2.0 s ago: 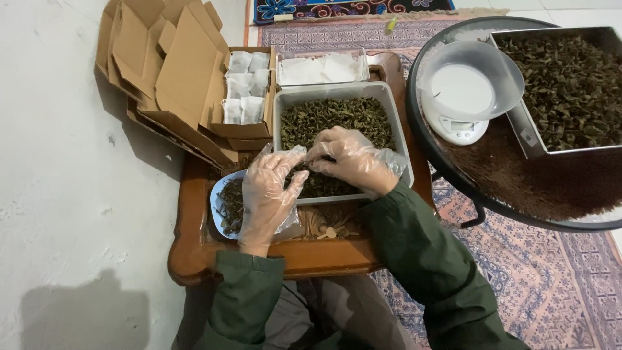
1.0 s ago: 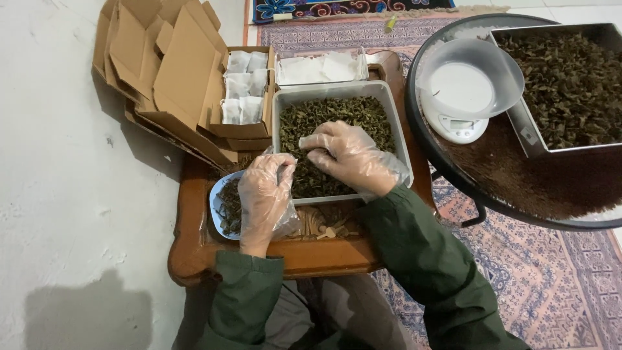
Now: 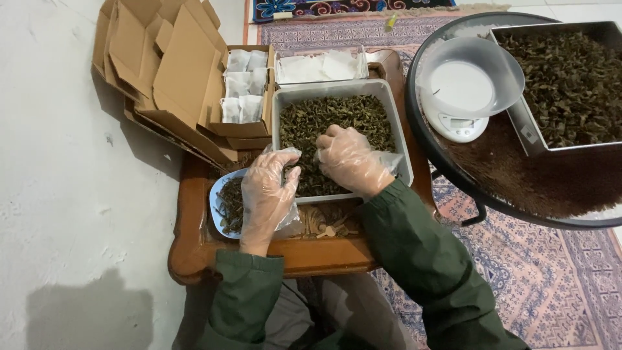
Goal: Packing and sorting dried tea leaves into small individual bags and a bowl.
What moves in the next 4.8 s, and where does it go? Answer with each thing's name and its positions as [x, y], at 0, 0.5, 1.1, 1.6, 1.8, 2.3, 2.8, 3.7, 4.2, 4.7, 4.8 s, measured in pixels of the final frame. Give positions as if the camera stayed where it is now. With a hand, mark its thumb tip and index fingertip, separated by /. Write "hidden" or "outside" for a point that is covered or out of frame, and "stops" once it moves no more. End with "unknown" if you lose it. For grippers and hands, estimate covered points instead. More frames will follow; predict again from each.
dried tea leaf with stem: hidden [305, 165] [298, 163] [292, 161] hidden hidden hidden hidden hidden hidden hidden
left hand: [301, 170]/[301, 159] [302, 168]/[304, 162] [296, 164]/[295, 161] [291, 163]/[292, 157] [244, 182]/[240, 165] [246, 183]/[243, 168] [310, 154]/[312, 138] [315, 169]/[316, 152] [321, 162]/[323, 152] [311, 137]/[311, 132] [311, 136]/[311, 132]
right hand: [325, 169]/[326, 158] [310, 169]/[313, 168] [308, 157]/[307, 150] [298, 170]/[300, 163] [282, 169]/[284, 164] [290, 165]/[278, 163] [335, 155]/[336, 120] [337, 144]/[334, 139] [338, 147]/[346, 139] [328, 145]/[327, 137] [328, 145]/[327, 137]

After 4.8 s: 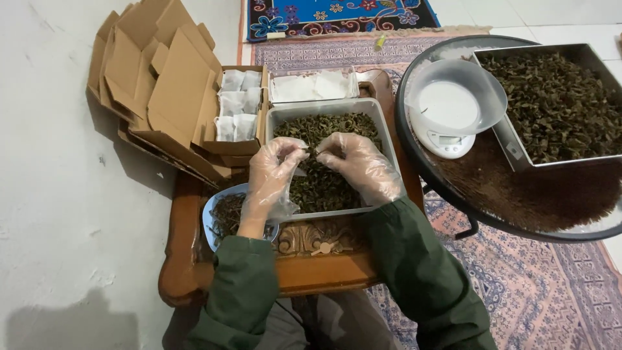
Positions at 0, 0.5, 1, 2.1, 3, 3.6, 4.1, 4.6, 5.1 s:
left hand: [303, 152]/[302, 148] [295, 156]/[304, 145] [312, 177]/[318, 159] [292, 146]/[300, 143] [301, 155]/[298, 153] [245, 189]/[248, 187] [263, 188]/[259, 173] [303, 163]/[310, 160] [301, 164]/[308, 158]
right hand: [319, 160]/[318, 152] [323, 150]/[320, 142] [327, 163]/[327, 163] [322, 162]/[321, 156] [318, 151]/[313, 147] [332, 143]/[327, 140] [348, 146]/[343, 143] [342, 154]/[338, 146] [337, 152]/[335, 149]

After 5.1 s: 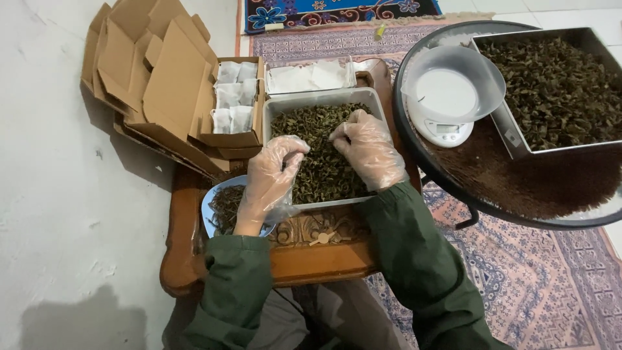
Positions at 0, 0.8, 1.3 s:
right hand: [337, 143]/[335, 140] [312, 164]/[307, 157] [318, 160]/[312, 152]

